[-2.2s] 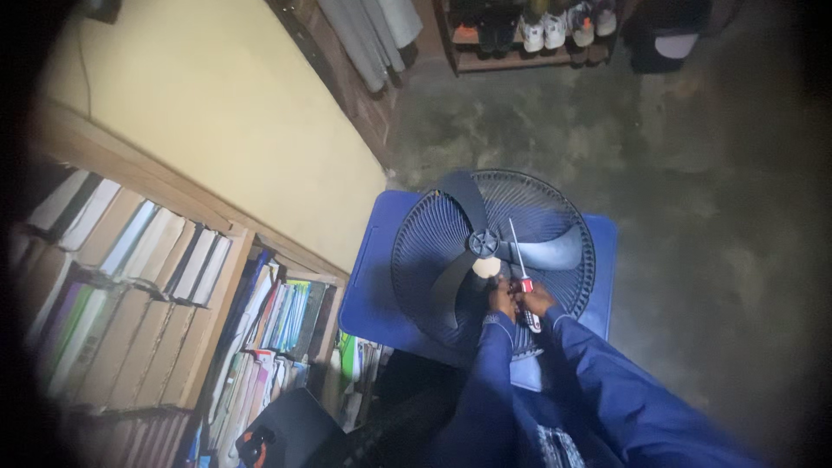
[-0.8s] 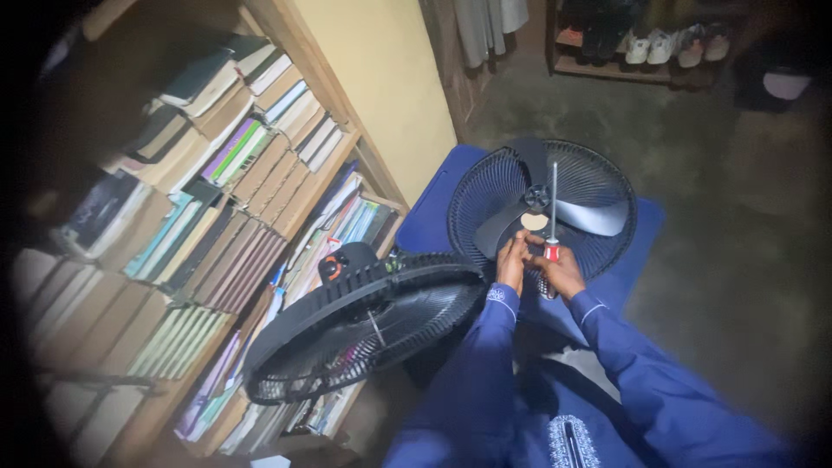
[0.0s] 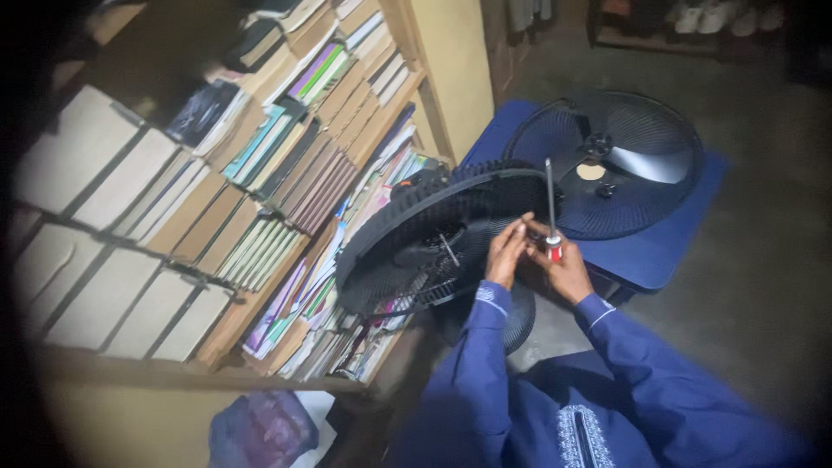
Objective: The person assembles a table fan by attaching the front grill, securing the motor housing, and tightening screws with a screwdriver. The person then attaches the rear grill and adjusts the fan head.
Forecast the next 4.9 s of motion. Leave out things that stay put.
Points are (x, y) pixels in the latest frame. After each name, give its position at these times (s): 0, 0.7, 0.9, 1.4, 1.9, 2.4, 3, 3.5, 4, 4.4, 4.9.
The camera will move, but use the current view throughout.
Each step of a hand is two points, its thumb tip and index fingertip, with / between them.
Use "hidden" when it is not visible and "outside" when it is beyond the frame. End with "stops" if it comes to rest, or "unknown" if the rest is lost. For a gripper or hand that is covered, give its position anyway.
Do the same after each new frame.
red and white screwdriver: (553, 231) (488, 272) (485, 273) (477, 270) (464, 269) (462, 262) stops
black rear fan grill with centre hole: (439, 242) (447, 229) (447, 228) (444, 229) (445, 221) stops
left hand: (522, 227)/(532, 216) (427, 239)/(433, 229) (430, 238)/(436, 229) (427, 240)/(431, 229) (433, 233)/(432, 220) (441, 226)/(433, 212) stops
right hand: (529, 251)/(529, 225) (494, 289)/(492, 285) (491, 289)/(486, 286) (483, 286)/(478, 282) (468, 281)/(461, 282) (461, 270)/(453, 274) (464, 267)/(452, 272) (463, 266)/(454, 275) (461, 275)/(460, 272) (470, 276)/(467, 273) (473, 277)/(472, 275)

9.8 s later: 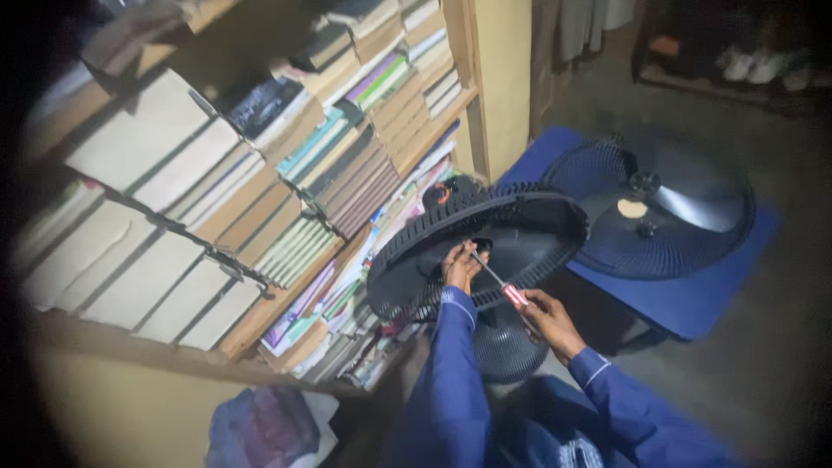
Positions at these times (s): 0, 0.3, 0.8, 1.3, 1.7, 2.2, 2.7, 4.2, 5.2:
red and white screwdriver: (504, 286) (507, 288) (519, 295) (525, 297) (531, 250) (512, 257) (525, 248) (546, 284) (584, 296)
black rear fan grill with centre hole: (477, 248) (477, 250) (483, 254) (471, 243) (471, 248) (475, 253) (483, 259) (492, 271) (501, 287)
black fan motor head with orange knob: (452, 199) (452, 198) (458, 202) (455, 199) (451, 198) (453, 202) (460, 207) (463, 224) (482, 226)
left hand: (470, 243)/(469, 240) (462, 243)/(470, 243) (468, 248)/(475, 247) (456, 238)/(460, 236) (457, 243)/(456, 241) (465, 249)/(465, 247) (468, 255)/(472, 253) (470, 277)/(476, 276) (545, 294)/(547, 296)
right hand: (520, 307)/(517, 301) (524, 308)/(519, 302) (535, 312)/(529, 305) (532, 315)/(529, 315) (498, 260)/(497, 242) (494, 260)/(492, 251) (503, 248)/(508, 244) (522, 282)/(518, 275) (554, 297)/(554, 291)

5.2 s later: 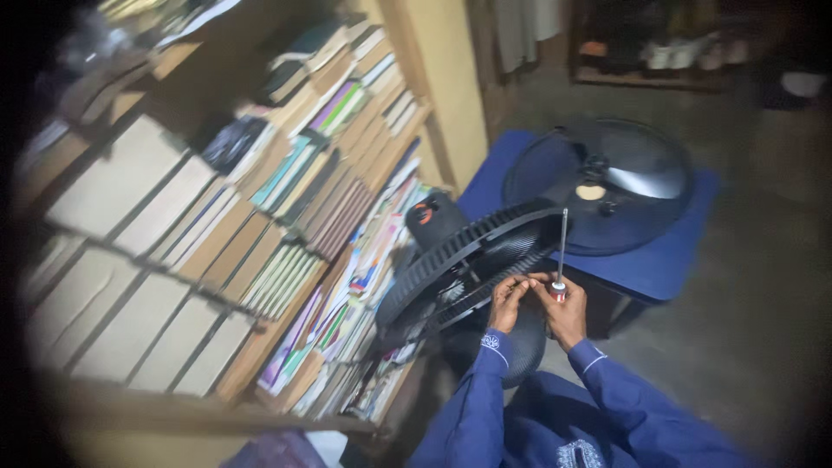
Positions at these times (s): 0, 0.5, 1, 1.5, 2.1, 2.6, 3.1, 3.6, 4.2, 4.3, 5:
red and white screwdriver: (560, 277) (646, 251) (646, 236) (648, 220) (638, 218) (630, 218) (635, 214) (645, 216) (629, 227) (627, 229) (624, 211)
left hand: (526, 283)/(530, 285) (603, 262)/(600, 255) (614, 234)/(615, 232) (631, 213)/(640, 217) (631, 192)/(645, 205) (619, 197)/(632, 208) (627, 197)/(639, 206) (627, 190)/(633, 202) (622, 185)/(627, 191) (620, 187)/(624, 192) (605, 193)/(607, 192)
right hand: (534, 282)/(533, 277) (617, 255)/(612, 257) (626, 242)/(618, 236) (631, 227)/(622, 221) (623, 220)/(618, 222) (616, 221)/(616, 228) (622, 212)/(618, 216) (653, 202)/(646, 202) (662, 212)/(685, 218) (655, 213)/(666, 225) (632, 199)/(628, 202)

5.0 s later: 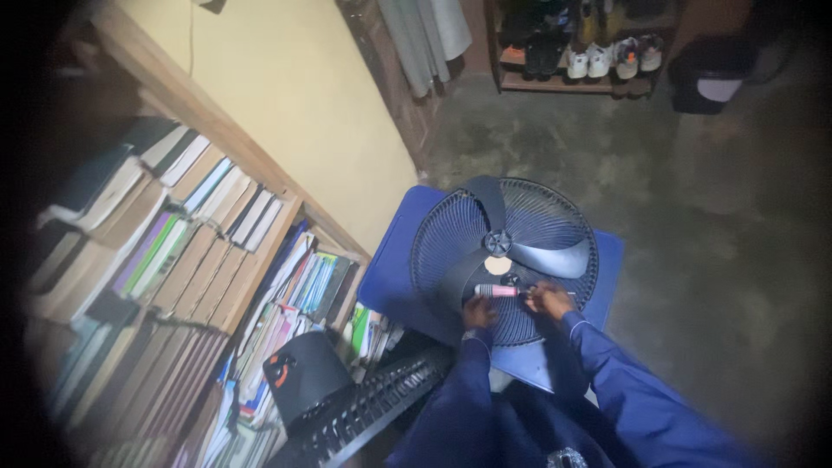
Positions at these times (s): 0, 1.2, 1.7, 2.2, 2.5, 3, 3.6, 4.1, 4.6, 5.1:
black rear fan grill with centre hole: (370, 411) (330, 449) outside outside outside outside (374, 461) (387, 417) (380, 392) (412, 348)
black fan motor head with orange knob: (307, 373) (296, 365) (287, 369) (297, 365) stops
left hand: (491, 280)/(495, 275) (338, 446)/(324, 425) outside outside outside outside outside outside outside/(345, 453) (413, 406)/(410, 387)
right hand: (525, 280)/(523, 279) (392, 416)/(372, 372) outside/(276, 435) (305, 461)/(249, 453) (312, 460)/(246, 457) (287, 465)/outside (382, 434)/(377, 429) (377, 385)/(380, 390) (355, 376)/(363, 383) (364, 357)/(374, 362)

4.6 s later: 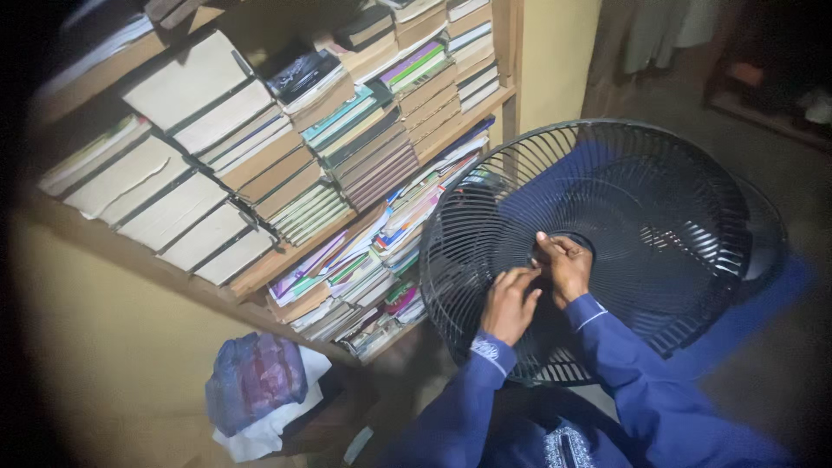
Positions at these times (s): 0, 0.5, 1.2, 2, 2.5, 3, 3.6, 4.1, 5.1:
black rear fan grill with centre hole: (566, 252) (584, 246) (633, 225) (688, 202) (665, 217) (667, 221) (665, 223) (667, 227) (682, 212)
left hand: (537, 289)/(537, 272) (554, 293)/(558, 278) (606, 262)/(605, 252) (648, 250)/(662, 219) (645, 257)/(650, 230) (655, 255)/(654, 228) (662, 255)/(663, 225) (650, 253)/(658, 227) (662, 224)/(656, 210)
right hand: (540, 237)/(541, 247) (553, 227)/(555, 237) (630, 266)/(626, 235) (663, 249)/(664, 210) (650, 250)/(658, 235) (651, 248)/(663, 231) (656, 250)/(666, 234) (664, 253)/(666, 233) (650, 225)/(656, 213)

